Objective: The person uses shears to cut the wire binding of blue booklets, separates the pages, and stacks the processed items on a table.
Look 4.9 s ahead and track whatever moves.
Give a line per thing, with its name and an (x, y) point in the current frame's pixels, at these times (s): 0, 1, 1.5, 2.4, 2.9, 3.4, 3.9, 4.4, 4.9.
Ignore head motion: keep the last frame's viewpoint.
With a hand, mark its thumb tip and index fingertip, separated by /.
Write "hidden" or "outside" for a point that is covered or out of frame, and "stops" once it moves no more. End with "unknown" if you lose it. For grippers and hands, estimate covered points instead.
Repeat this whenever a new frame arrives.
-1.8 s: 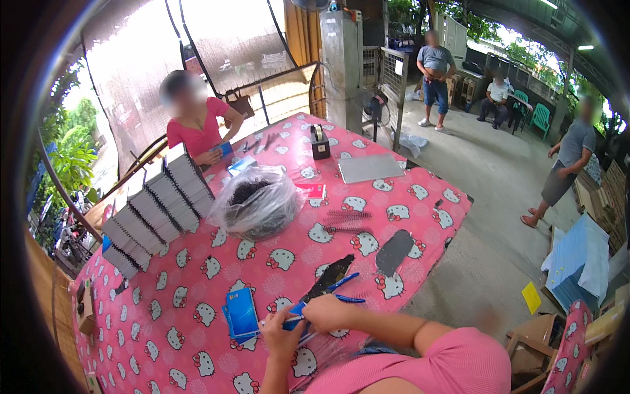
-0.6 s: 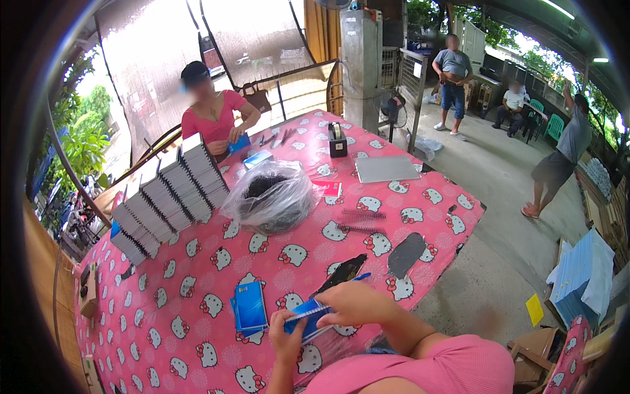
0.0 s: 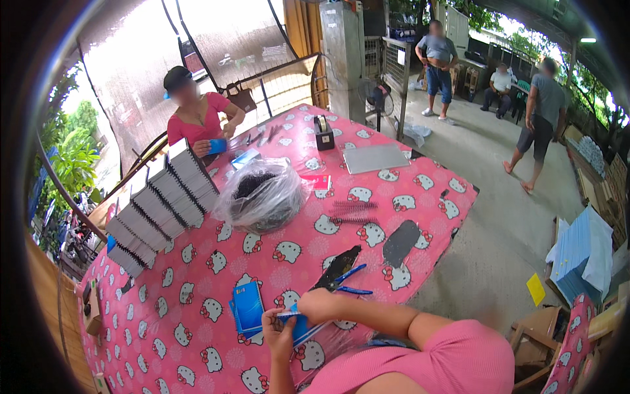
blue spiral booklet: (293, 318) (297, 308) (287, 302) (290, 326) (313, 328) (312, 352) (313, 354) (311, 356) (301, 342)
blue-handled cutting pliers: (348, 283) (348, 283) (345, 287) (322, 289) (321, 306) (323, 303) (321, 308) stops
left hand: (293, 319)/(281, 311) (289, 319)/(281, 311) (284, 312)/(274, 311) (337, 327)/(330, 320) (303, 305)/(296, 280) (305, 329)/(303, 301) (303, 329)/(299, 306) (300, 329)/(293, 310) (294, 320)/(281, 303)
right hand: (306, 327)/(310, 313) (297, 309)/(295, 292) (346, 296)/(343, 279) (315, 298)/(315, 291) (316, 321)/(311, 302) (331, 311)/(315, 291) (330, 315)/(316, 296) (330, 313)/(321, 287) (319, 312)/(322, 306)

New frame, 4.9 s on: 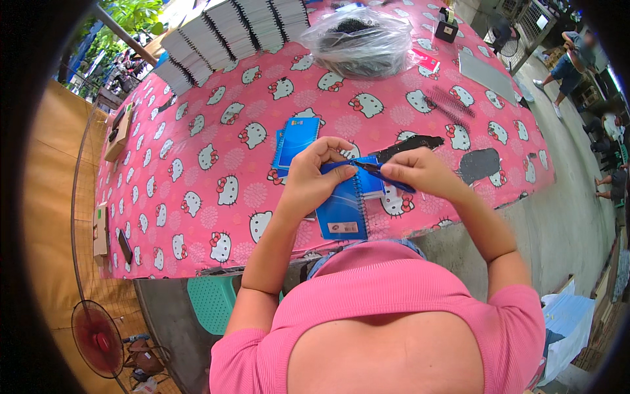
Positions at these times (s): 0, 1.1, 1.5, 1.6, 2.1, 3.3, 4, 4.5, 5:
blue spiral booklet: (341, 204) (294, 144) (290, 147) stops
blue spiral booklet: (368, 179) (368, 179) (368, 179) (368, 179) (364, 169) (354, 168) (357, 169) (354, 165) (317, 198)
blue-handled cutting pliers: (384, 174) (419, 153) stops
black spiral binding coil: hidden hidden hidden hidden (439, 114) (385, 169) (382, 168) (379, 163) hidden
left hand: (355, 173)/(350, 147) (292, 138)/(270, 115) (357, 159)/(351, 138) (360, 169)/(356, 153) (361, 169)/(358, 154) (368, 172)/(363, 167) (368, 172)/(363, 167) (367, 170)/(363, 162) (373, 168)/(366, 160)
right hand: (385, 179)/(388, 175) (289, 132)/(287, 133) (353, 9)/outside (363, 23)/(372, 12) (441, 120)/(446, 117) (386, 194)/(380, 159) (389, 171)/(382, 162) (379, 167)/(381, 156) (383, 163)/(385, 160)

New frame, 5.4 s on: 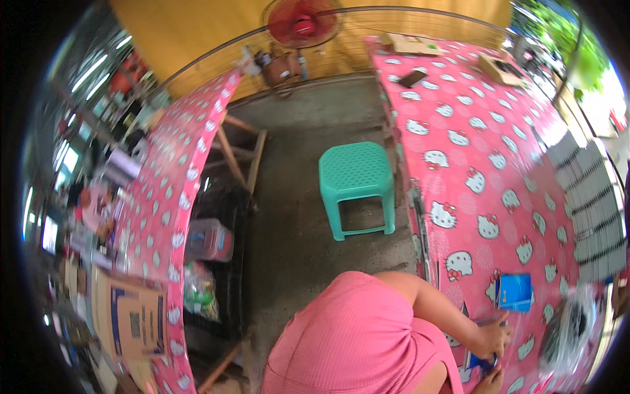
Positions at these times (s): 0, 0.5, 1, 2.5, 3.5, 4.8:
blue spiral booklet: (487, 355) (494, 341) (497, 346) (491, 331) (511, 333) (481, 328)
blue-handled cutting pliers: (493, 390) (493, 390) (493, 390) (493, 390) (495, 387) (495, 364)
black spiral binding coil: hidden hidden hidden (497, 331) (515, 336) (484, 344)
left hand: (489, 361)/(495, 355) (493, 355)/(499, 348) (492, 353)/(507, 346) (495, 325)/(506, 323) (509, 336)/(514, 329) (482, 348)/(498, 339)
right hand: (496, 365)/(497, 366) (493, 361)/(494, 362) (488, 358)/(492, 361) (484, 342)/(494, 341) (488, 380)/(497, 383) (489, 362)/(502, 360)

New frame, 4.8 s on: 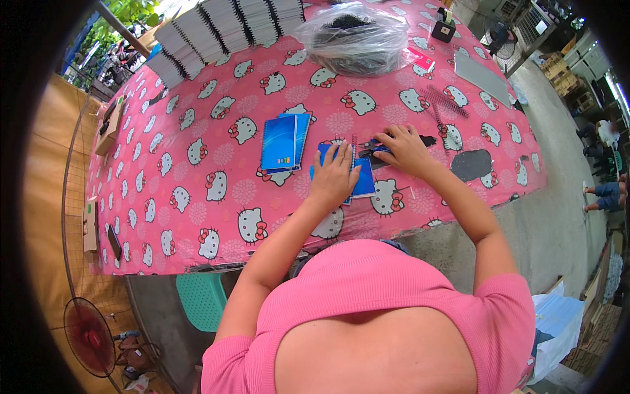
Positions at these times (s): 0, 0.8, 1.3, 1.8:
right hand: (378, 153)/(378, 135) (374, 153)/(376, 136) (375, 153)/(389, 141) (376, 153)/(379, 137)

